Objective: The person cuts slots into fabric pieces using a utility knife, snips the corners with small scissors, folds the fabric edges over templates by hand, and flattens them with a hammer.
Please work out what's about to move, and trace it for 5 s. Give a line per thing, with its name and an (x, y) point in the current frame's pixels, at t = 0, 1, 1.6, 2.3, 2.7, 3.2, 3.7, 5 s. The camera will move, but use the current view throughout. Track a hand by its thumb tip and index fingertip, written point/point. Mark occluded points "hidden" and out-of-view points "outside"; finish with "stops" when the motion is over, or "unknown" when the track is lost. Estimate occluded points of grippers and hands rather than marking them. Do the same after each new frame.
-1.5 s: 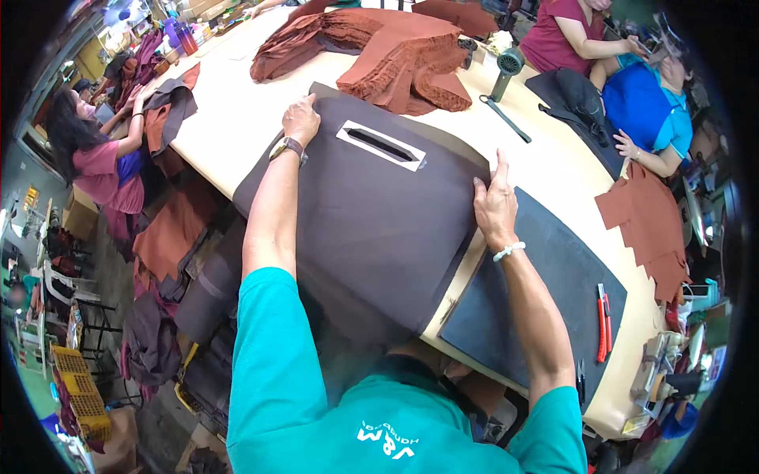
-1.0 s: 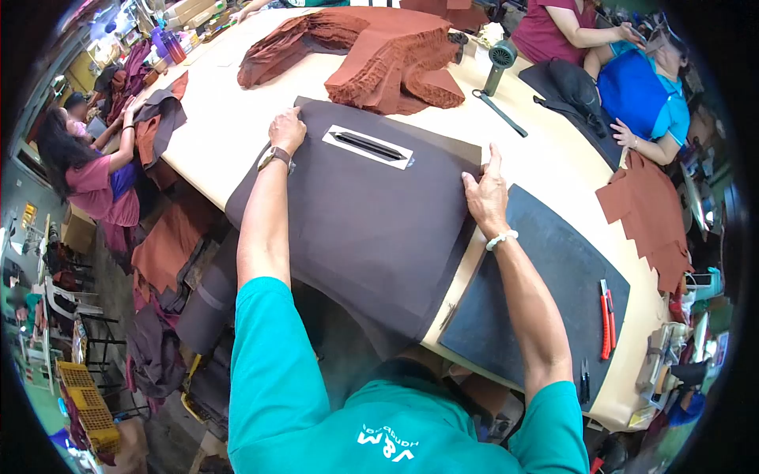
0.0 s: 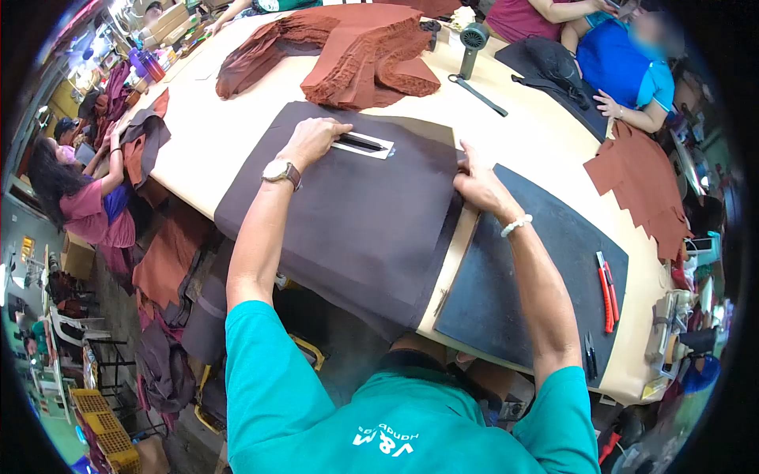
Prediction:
dark brown fabric piece with slot template: (347, 211) (362, 217) stops
claw hammer: hidden (344, 268) (422, 204) stops
dark brown fabric piece with slot template: hidden hidden hidden outside (555, 472) (611, 465) (619, 350) (499, 320)
left hand: (335, 135)/(348, 127) (340, 137)/(349, 132) (346, 132)/(348, 129) (500, 275)/(501, 236) (506, 288)/(508, 252) (564, 419)/(601, 347) (546, 412)/(565, 358) (534, 305)/(539, 268)
right hand: (457, 180)/(463, 141) (402, 217)/(373, 153) (479, 211)/(493, 175) (583, 447)/(584, 456) outside outside (600, 379)/(601, 384) (565, 327)/(576, 311)

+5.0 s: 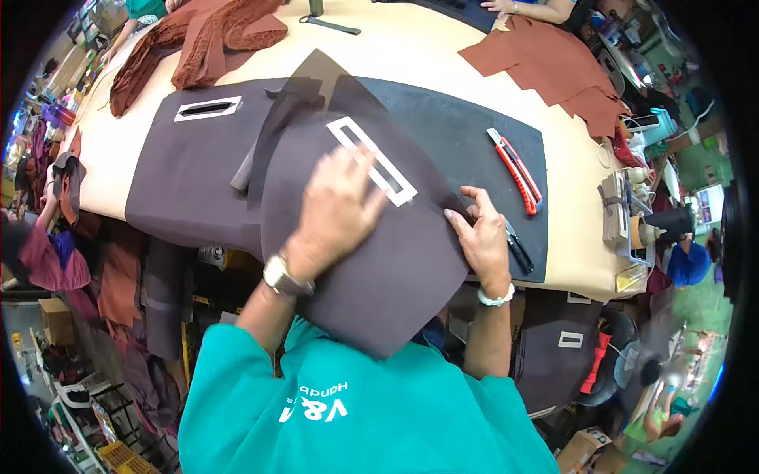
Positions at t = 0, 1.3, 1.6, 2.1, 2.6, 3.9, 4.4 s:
dark brown fabric piece with slot template: (356, 219) (399, 220) (397, 230) (389, 238) stops
red utility knife: (516, 171) (516, 171) (511, 158) (449, 180) (432, 180) (419, 158) (432, 173)
left hand: (385, 191)/(373, 149) (488, 279)/(496, 238) (423, 204)/(407, 162) (407, 187)/(385, 146) stops
right hand: (453, 213)/(465, 193) (522, 241)/(531, 238) (523, 177)/(535, 170) (458, 199)/(456, 165) (443, 199)/(434, 168) (429, 171)/(418, 149) (446, 187)/(433, 165)

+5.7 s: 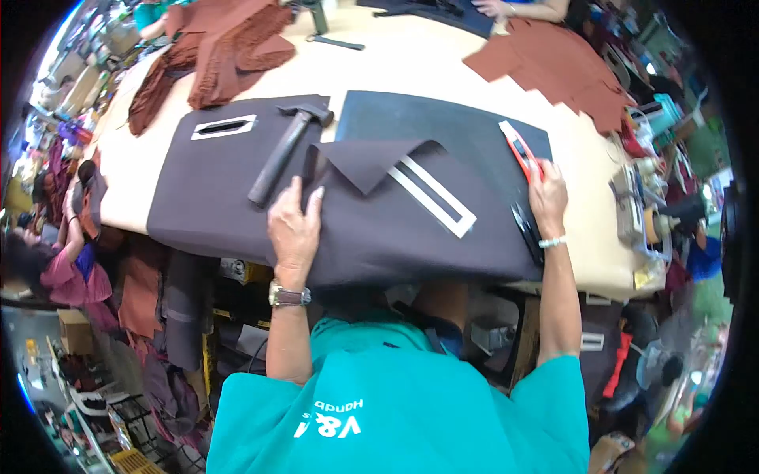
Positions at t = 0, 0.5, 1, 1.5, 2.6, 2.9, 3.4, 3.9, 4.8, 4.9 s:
dark brown fabric piece with slot template: (409, 213) (403, 212) (414, 216) (404, 254) (414, 236) (412, 236) (417, 232) (422, 228) (429, 226) (429, 227)
small black thread snips: (527, 233) (523, 220) (551, 221) hidden (440, 256) (437, 256) (438, 256) (431, 266) (438, 266) (439, 267)
left hand: (318, 191)/(296, 180) (318, 159)/(334, 166) (351, 154)/(359, 154) (413, 236)/(414, 215) (419, 222)/(401, 212) (417, 222)/(415, 215) (412, 217)/(413, 208) (416, 227)/(420, 227) (426, 230)/(429, 235) (427, 231)/(430, 235)
right hand: (534, 159)/(537, 161) (520, 235)/(528, 215) (554, 213)/(554, 204) (400, 179)/(393, 166) (452, 237)/(456, 238) (449, 236)/(453, 238) (447, 241)/(452, 245) (447, 254)/(441, 261) (452, 254)/(454, 258) (452, 253)/(455, 257)

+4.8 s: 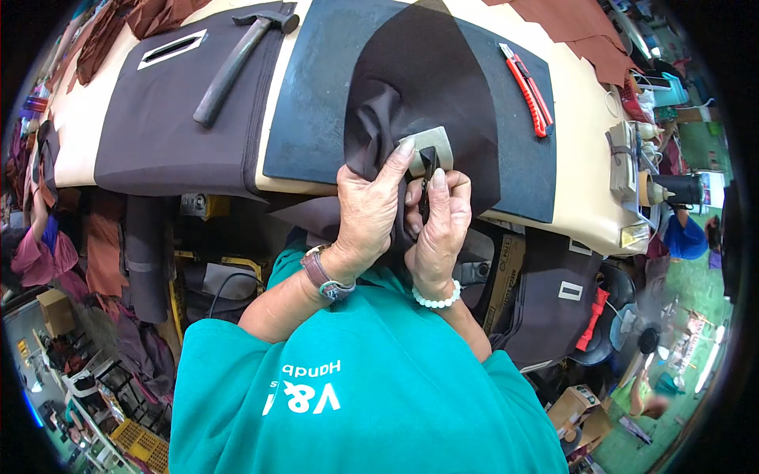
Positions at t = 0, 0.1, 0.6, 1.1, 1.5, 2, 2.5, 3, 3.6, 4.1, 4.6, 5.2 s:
dark brown fabric piece with slot template: (413, 136) (413, 137) (419, 145) (433, 139) (414, 145) (383, 112) (213, 65) (252, 61) (340, 76) (349, 85) (336, 89) (315, 124)
small black thread snips: (426, 187) (427, 188) (470, 206) (448, 181) (477, 167) (516, 149) (516, 153) (517, 158) (465, 127) (470, 119) (462, 129) (464, 132)
left hand: (409, 140)/(412, 148) (410, 142)/(414, 147) (420, 131)/(426, 127) (432, 149)/(443, 142) (428, 134)/(437, 118) (292, 32)/outside unknown
right hand: (440, 174)/(442, 180) (440, 173)/(442, 178) (435, 192)/(477, 157) (463, 171)/(457, 156) (453, 103)/(453, 101) (488, 145)/(490, 142) (557, 60)/(542, 53) (511, 119)/(485, 91) (479, 104)/(461, 108) (476, 93)/(471, 103) (474, 119)/(457, 127) (482, 118)/(471, 127)

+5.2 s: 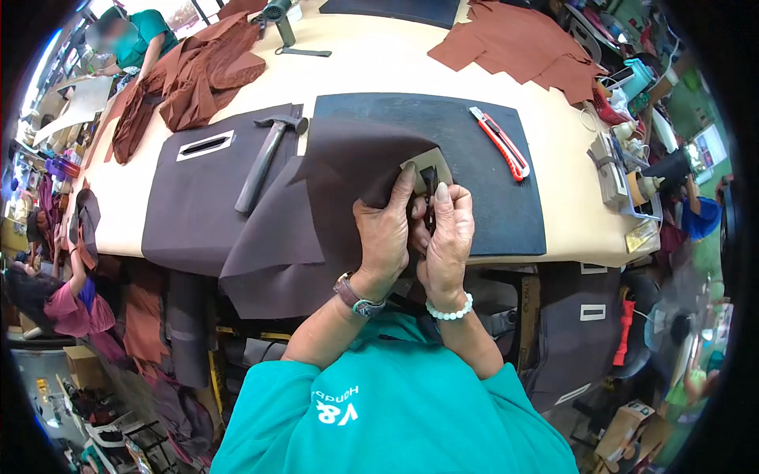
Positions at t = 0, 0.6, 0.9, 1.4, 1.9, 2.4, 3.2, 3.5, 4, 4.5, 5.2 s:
dark brown fabric piece with slot template: (332, 213) (349, 192) (348, 201) (346, 208) (327, 208) (358, 228) (383, 234) (383, 235) (375, 235) (366, 241) (284, 150)
small black thread snips: (431, 201) (502, 214) (510, 217) stops
left hand: (409, 167)/(412, 175) (410, 148)/(408, 138) (418, 152)/(417, 140) (410, 161)/(416, 151) (378, 146)/(380, 136) (227, 183)/(229, 171) (412, 214)/(420, 205) (412, 214)/(417, 208) (369, 211)/(366, 198) (368, 212)/(362, 181) (362, 201)/(346, 184)
right hand: (445, 187)/(442, 195) (492, 197)/(500, 187) (478, 187)/(486, 166) (425, 154)/(430, 148) (413, 187)/(419, 161) (457, 209)/(449, 177) (469, 222)/(465, 208) (451, 206)/(460, 174) (415, 203)/(426, 159) (371, 203)/(373, 158) (314, 73)/(315, 68)

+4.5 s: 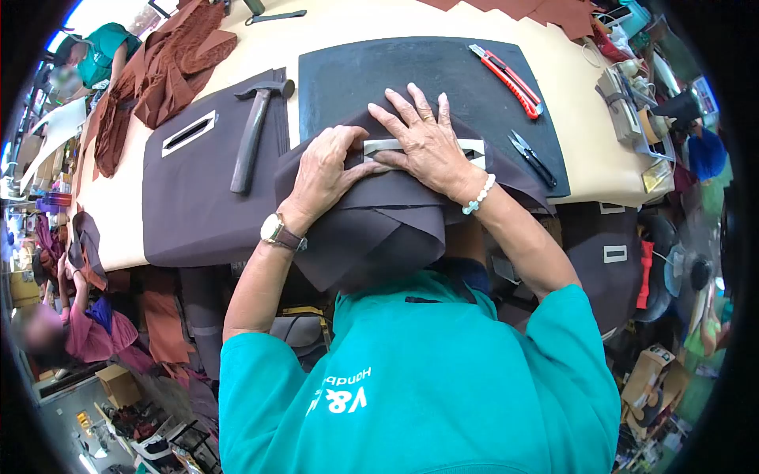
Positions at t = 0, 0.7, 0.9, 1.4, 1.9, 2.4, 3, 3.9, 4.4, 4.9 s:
dark brown fabric piece with slot template: (379, 199) (271, 116) outside (435, 98) (435, 97) (441, 95) (439, 101) (418, 103) (421, 97) (430, 100)
left hand: (376, 168)/(365, 135) (370, 156)/(349, 140) (400, 105)/(359, 49) (444, 178)/(444, 150) (410, 132)/(404, 121) (410, 130)/(401, 120) (399, 135)/(410, 126) (345, 138)/(334, 123) (342, 151)/(326, 122) (317, 105)/(312, 78)
right hand: (379, 157)/(373, 108) (291, 26)/(290, 23) outside (548, 107)/(588, 91) (447, 146)/(448, 124) (449, 140)/(447, 123) (457, 127)/(459, 113) (350, 126)/(350, 92) (353, 137)/(363, 88) (490, 109)/(493, 83)

